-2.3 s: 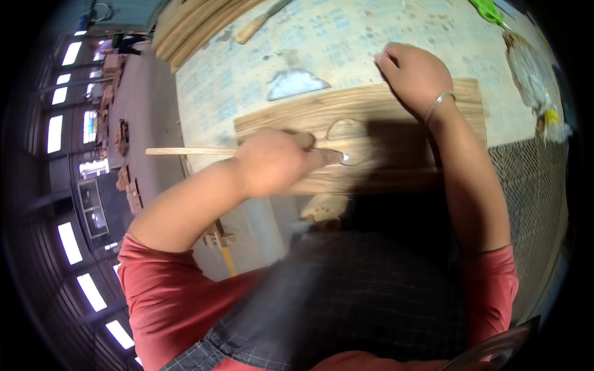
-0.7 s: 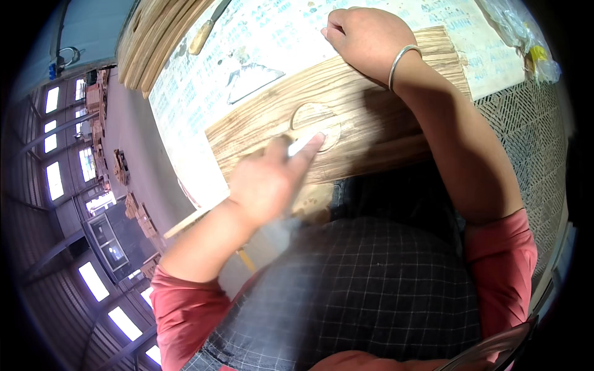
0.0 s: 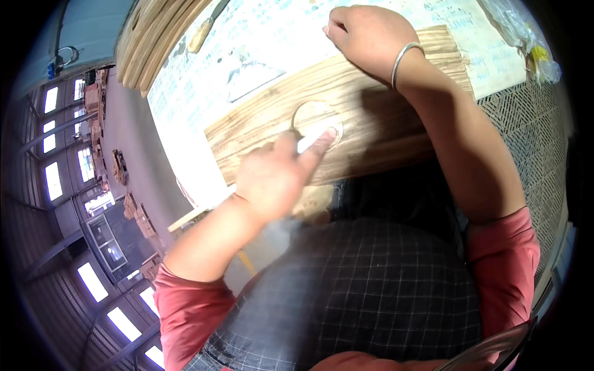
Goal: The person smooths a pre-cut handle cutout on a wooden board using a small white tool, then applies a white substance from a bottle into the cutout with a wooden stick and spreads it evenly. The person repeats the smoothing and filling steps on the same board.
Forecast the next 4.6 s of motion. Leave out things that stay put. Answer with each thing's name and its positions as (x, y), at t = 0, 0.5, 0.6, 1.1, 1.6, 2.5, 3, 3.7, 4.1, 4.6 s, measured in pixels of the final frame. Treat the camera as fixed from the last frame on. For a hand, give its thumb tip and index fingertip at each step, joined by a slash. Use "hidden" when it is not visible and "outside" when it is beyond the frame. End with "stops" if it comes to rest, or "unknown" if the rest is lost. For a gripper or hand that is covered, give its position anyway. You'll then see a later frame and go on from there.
wooden stick with white sandpaper tip: (251, 182) (225, 183) (246, 174) (234, 170) (227, 175) (200, 160) (280, 190) (257, 192) (238, 181) (215, 159)
left hand: (297, 164)/(326, 135) (285, 167)/(315, 135) (294, 164)/(326, 132) (289, 164)/(323, 137) (286, 164)/(315, 144) (271, 161)/(308, 140) (306, 151)/(319, 135) (306, 171)/(320, 148) (286, 167)/(322, 143) (280, 161)/(316, 141)

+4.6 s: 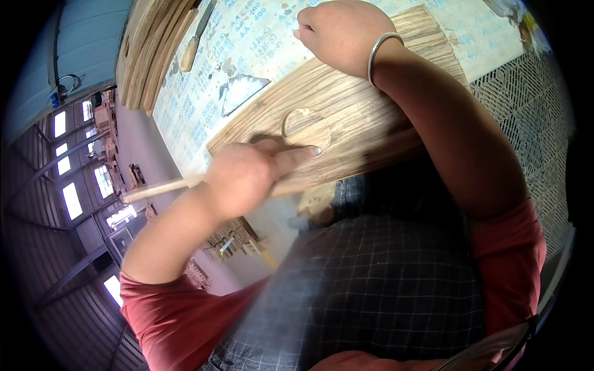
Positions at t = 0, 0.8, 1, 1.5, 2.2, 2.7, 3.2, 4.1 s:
wooden stick with white sandpaper tip: (215, 176) (202, 165) (220, 171) (287, 200) (264, 182) (347, 127) (368, 58) (384, 108)
left hand: (277, 170)/(309, 146) (270, 165)/(302, 150) (285, 166)/(324, 149) (305, 165)/(318, 143) (258, 146)/(286, 137) (257, 152)/(285, 146) (277, 55)/(268, 39) (274, 66)/(276, 64)
right hand: (314, 33)/(318, 40) (317, 32)/(324, 42) (313, 34)/(317, 41) (311, 37)/(319, 43) (295, 63)/(302, 65) outside/(291, 3) (346, 123)/(342, 119) (374, 143)/(343, 136)

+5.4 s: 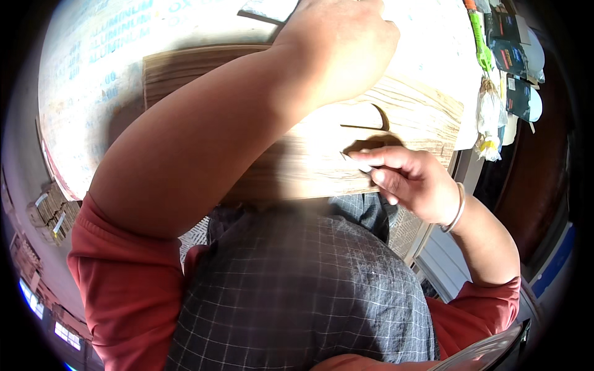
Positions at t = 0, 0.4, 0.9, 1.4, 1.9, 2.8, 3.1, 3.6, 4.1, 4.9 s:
wooden stick with white sandpaper tip: (418, 198) (444, 171) (417, 192) (403, 196) (405, 213) (437, 168) (423, 173) (424, 175) (433, 173) (425, 172)
right hand: (371, 172)/(348, 155) (405, 175)/(371, 158) (382, 179)/(354, 154) (365, 175)/(348, 155) (374, 186)/(336, 154) (384, 167)/(391, 161) (379, 168)/(354, 146) (374, 168)/(350, 153) (380, 170)/(361, 152) (373, 168)/(343, 145)

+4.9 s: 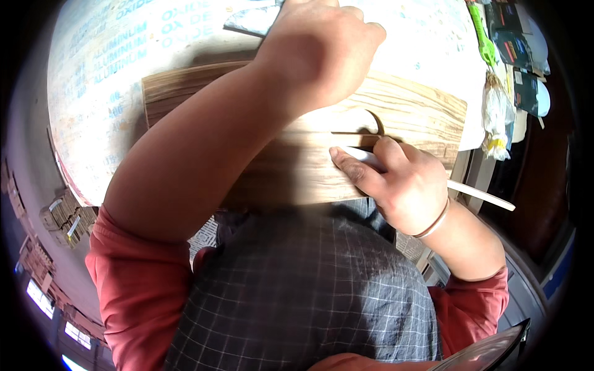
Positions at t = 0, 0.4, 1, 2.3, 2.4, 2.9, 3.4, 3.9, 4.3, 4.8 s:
wooden stick with white sandpaper tip: (425, 176) (426, 179) (446, 182) (454, 173) (441, 174) (456, 168) (407, 206) (446, 158) (409, 218) (378, 216)
left hand: (361, 47)/(358, 49) (361, 45)/(358, 45) (361, 50)/(358, 46) (362, 45)/(358, 44) (364, 44)/(360, 42) (371, 45)/(364, 40) (370, 48)/(363, 43) (361, 51)/(358, 48) (362, 50)/(359, 50) (367, 59)/(361, 52)
right hand: (373, 173)/(341, 151) (378, 172)/(352, 152) (397, 173)/(371, 149) (394, 173)/(369, 155) (383, 171)/(359, 155) (397, 167)/(369, 151) (360, 171)/(340, 151) (392, 170)/(359, 157) (377, 180)/(358, 152) (362, 187)/(340, 157)

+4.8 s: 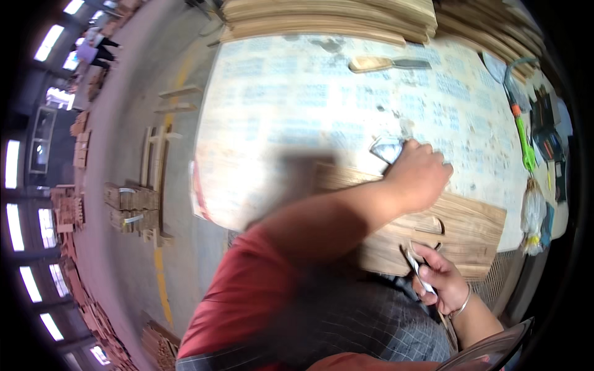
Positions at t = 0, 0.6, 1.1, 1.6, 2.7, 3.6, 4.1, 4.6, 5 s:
wooden stick with white sandpaper tip: (430, 292) (431, 274) (474, 266) (479, 236) (467, 243) (468, 238) (462, 245) (472, 234) (451, 264)
left hand: (441, 181)/(439, 176) (442, 181)/(439, 178) (441, 179)/(438, 173) (444, 177)/(441, 173) (448, 163)/(452, 160) (453, 171)/(452, 165) (457, 167)/(456, 162) (457, 166)/(455, 162) (454, 161)/(453, 159)
right hand: (424, 268)/(412, 249) (435, 257)/(421, 239) (439, 258)/(445, 251) (434, 254)/(443, 248) (431, 234)/(424, 217) (434, 233)/(440, 229) (425, 231)/(435, 231) (432, 231)/(437, 229) (427, 250)/(422, 232)

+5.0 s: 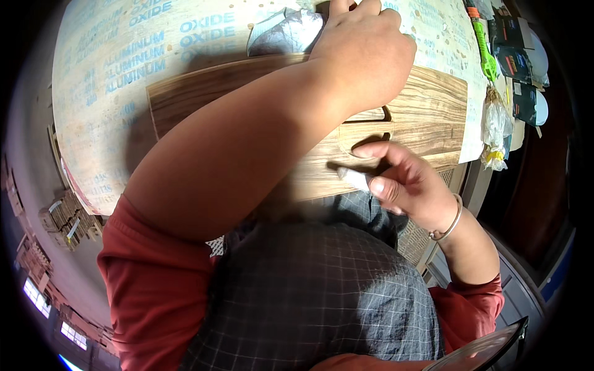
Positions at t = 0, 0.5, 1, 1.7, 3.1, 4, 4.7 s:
wooden stick with white sandpaper tip: (408, 198) (413, 196) (450, 150) (428, 165) (458, 139) (407, 207) (419, 176)
right hand: (371, 182)/(359, 153) (364, 182)/(355, 160) (401, 155)/(407, 145) (371, 149)/(381, 144) (391, 149)/(392, 134) (369, 175)/(344, 150) (371, 167)/(368, 156)

